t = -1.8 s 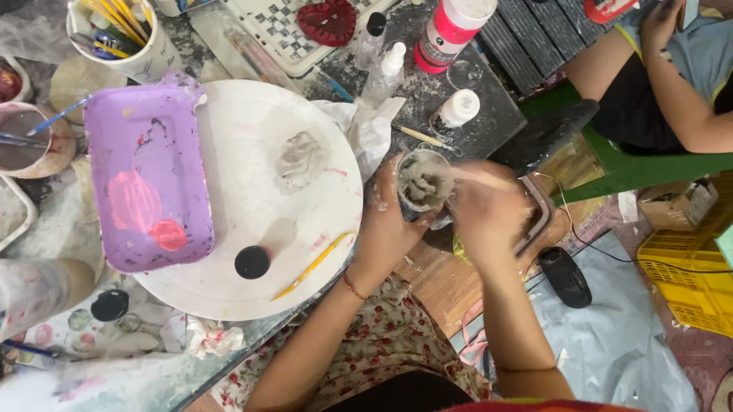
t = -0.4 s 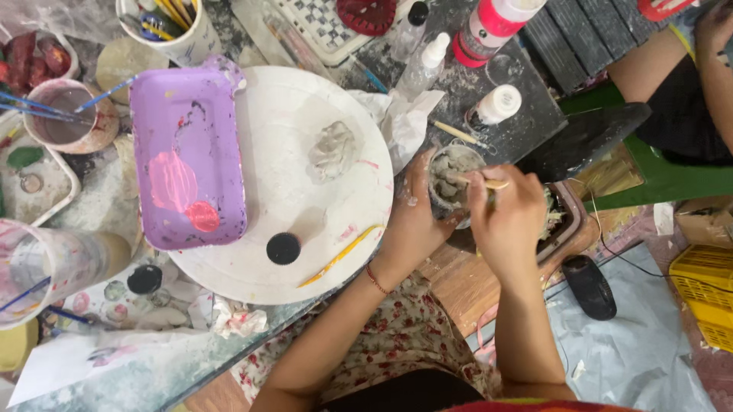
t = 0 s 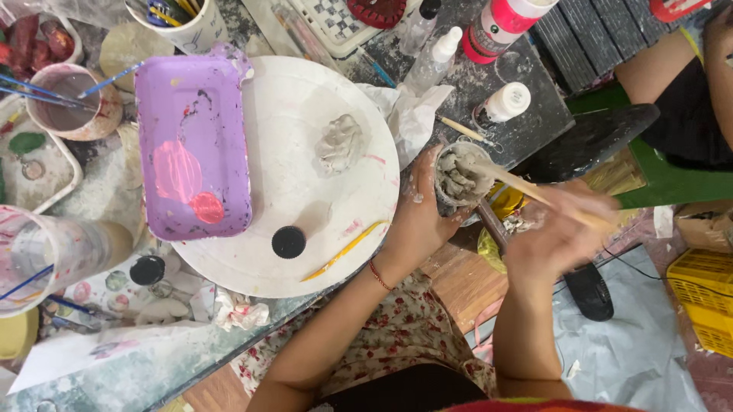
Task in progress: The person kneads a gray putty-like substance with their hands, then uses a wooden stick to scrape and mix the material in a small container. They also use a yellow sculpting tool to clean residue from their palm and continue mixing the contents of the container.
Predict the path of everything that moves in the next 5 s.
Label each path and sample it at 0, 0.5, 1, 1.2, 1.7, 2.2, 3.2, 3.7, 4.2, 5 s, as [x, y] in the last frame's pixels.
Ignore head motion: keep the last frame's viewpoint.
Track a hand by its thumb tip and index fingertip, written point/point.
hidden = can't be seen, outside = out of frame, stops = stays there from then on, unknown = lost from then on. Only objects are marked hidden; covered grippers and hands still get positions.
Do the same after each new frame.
flat wooden stick: [531, 191] [537, 217] [495, 171] [509, 141] [581, 134] [510, 188] [529, 229] [494, 199] [475, 189] [490, 175]
right hand: [572, 196]/[565, 196] [584, 220]/[571, 217] [496, 165]/[490, 171] [520, 124]/[508, 140] [611, 116]/[592, 122] [532, 195]/[530, 193] [542, 254]/[541, 240] [503, 222]/[503, 206] [490, 200]/[494, 189] [490, 166]/[516, 158]

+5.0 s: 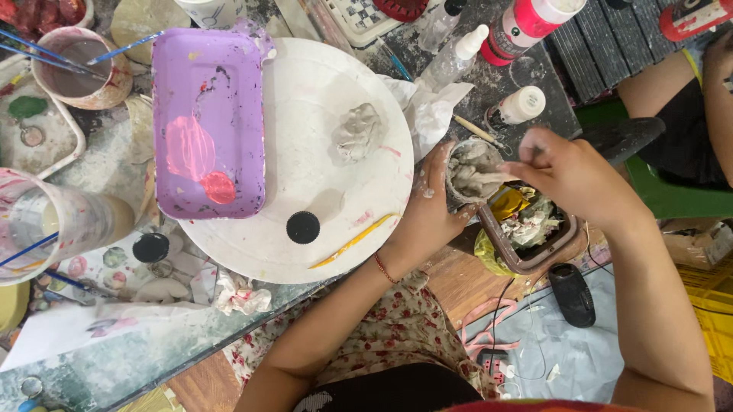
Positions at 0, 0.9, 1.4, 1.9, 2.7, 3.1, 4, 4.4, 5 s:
flat wooden stick: [504, 176] [569, 177] [513, 197] [545, 207] [520, 216] [527, 234] [507, 198] [510, 189] [497, 197]
left hand: [475, 207]/[446, 141] [474, 206]/[448, 140] [475, 210]/[449, 141] [475, 205]/[447, 140] [478, 205]/[448, 139] [477, 203]/[448, 138] [478, 206]/[449, 139] [475, 207]/[450, 140] [475, 223]/[447, 155]
right hand: [504, 167]/[531, 161] [586, 177]/[610, 175] [526, 217]/[525, 205] [568, 226]/[571, 220] [533, 233]/[534, 229] [541, 251]/[541, 240] [531, 215]/[533, 200] [520, 187]/[529, 184] [516, 194]/[522, 192]

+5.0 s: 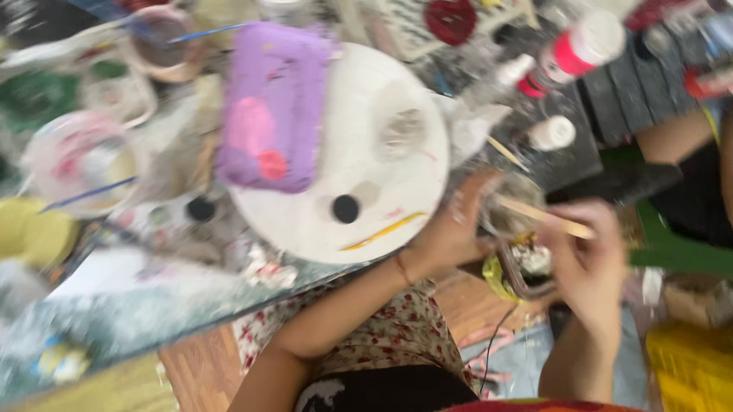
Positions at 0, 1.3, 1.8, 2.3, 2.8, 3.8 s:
small cup of gray putty: [511, 206] [105, 326] [145, 331] [156, 320] stops
flat wooden stick: [543, 216] [136, 307] stops
left hand: [507, 241]/[496, 171] [164, 327]/[44, 341] [194, 323]/[91, 348] outside/[63, 335] [95, 344]/[130, 331] [170, 345]/[148, 320]
right hand: [555, 220]/[562, 220] [228, 332]/[218, 330] [197, 313]/[165, 289] [225, 303]/[210, 269] [239, 294]/[228, 273] [262, 298]/[248, 285]

